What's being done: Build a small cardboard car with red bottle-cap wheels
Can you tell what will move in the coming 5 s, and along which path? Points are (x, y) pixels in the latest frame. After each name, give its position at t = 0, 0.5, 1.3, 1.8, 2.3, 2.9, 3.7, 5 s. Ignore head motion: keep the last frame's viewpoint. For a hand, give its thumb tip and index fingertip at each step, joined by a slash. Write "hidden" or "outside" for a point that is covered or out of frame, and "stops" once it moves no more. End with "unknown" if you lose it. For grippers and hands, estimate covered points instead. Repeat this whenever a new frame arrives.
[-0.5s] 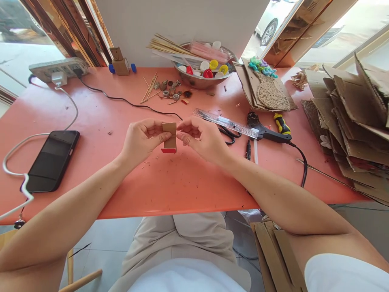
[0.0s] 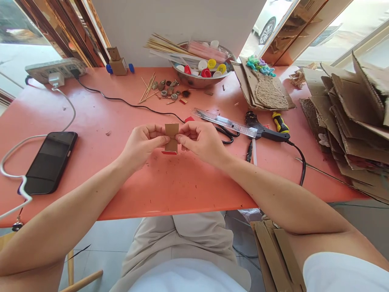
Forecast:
folded brown and red cardboard strip: (171, 138) (173, 138) (172, 145) (173, 153) (174, 159) (175, 159) (177, 157) (180, 161)
left hand: (173, 139)/(169, 135) (174, 140)/(173, 140) (170, 140)/(171, 145) (170, 143)/(171, 147) (171, 145)/(171, 150) (173, 146)/(173, 153) (187, 145)/(170, 156) (193, 151)/(174, 159)
right hand: (173, 138)/(175, 139) (175, 137)/(176, 138) (175, 140)/(172, 142) (172, 151)/(176, 145) (172, 160)/(178, 152) (174, 157)/(180, 153) (175, 143)/(174, 147) (178, 149)/(199, 150)

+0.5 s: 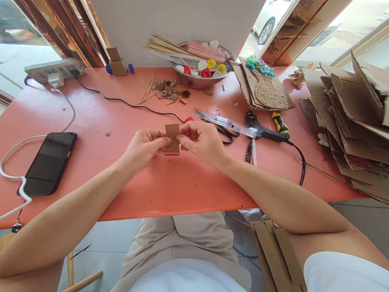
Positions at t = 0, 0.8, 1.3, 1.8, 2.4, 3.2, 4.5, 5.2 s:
folded brown and red cardboard strip: (173, 139) (171, 145) (173, 154) (174, 159) (175, 160) (177, 157) (180, 162) (177, 168)
left hand: (173, 140)/(172, 141) (170, 140)/(171, 145) (170, 144)/(171, 148) (171, 146)/(171, 150) (173, 146)/(173, 154) (186, 145)/(170, 157) (193, 151)/(174, 160) (198, 159)/(177, 160)
right hand: (174, 137)/(176, 139) (175, 140)/(171, 143) (172, 151)/(176, 145) (172, 161)/(177, 153) (174, 158)/(180, 153) (175, 144)/(174, 148) (178, 149)/(198, 151) (178, 149)/(199, 155)

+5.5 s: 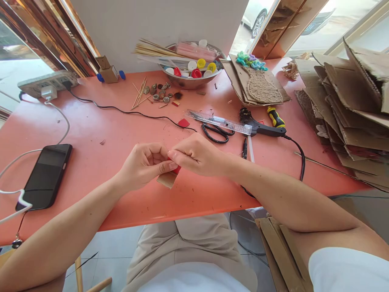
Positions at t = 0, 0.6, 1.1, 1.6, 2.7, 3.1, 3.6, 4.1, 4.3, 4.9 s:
folded brown and red cardboard strip: (170, 174) (162, 155) (170, 149) (168, 145) (167, 145) (167, 144) (166, 144) (166, 150) (165, 140) (156, 133)
left hand: (191, 166)/(168, 167) (174, 155)/(164, 142) (171, 146)/(166, 134) (161, 148)/(160, 141) (160, 148)/(157, 142) (160, 147)/(157, 143) (158, 142)/(161, 139) (167, 150)/(175, 143) (165, 147)/(175, 144) (157, 138)/(166, 141)
right hand: (164, 153)/(190, 160) (168, 150)/(160, 144) (169, 150)/(166, 152) (172, 151)/(174, 143) (174, 149)/(173, 144) (173, 148)/(171, 144) (169, 153)/(173, 150) (173, 151)/(169, 157) (168, 147)/(165, 152) (217, 117)/(211, 120)

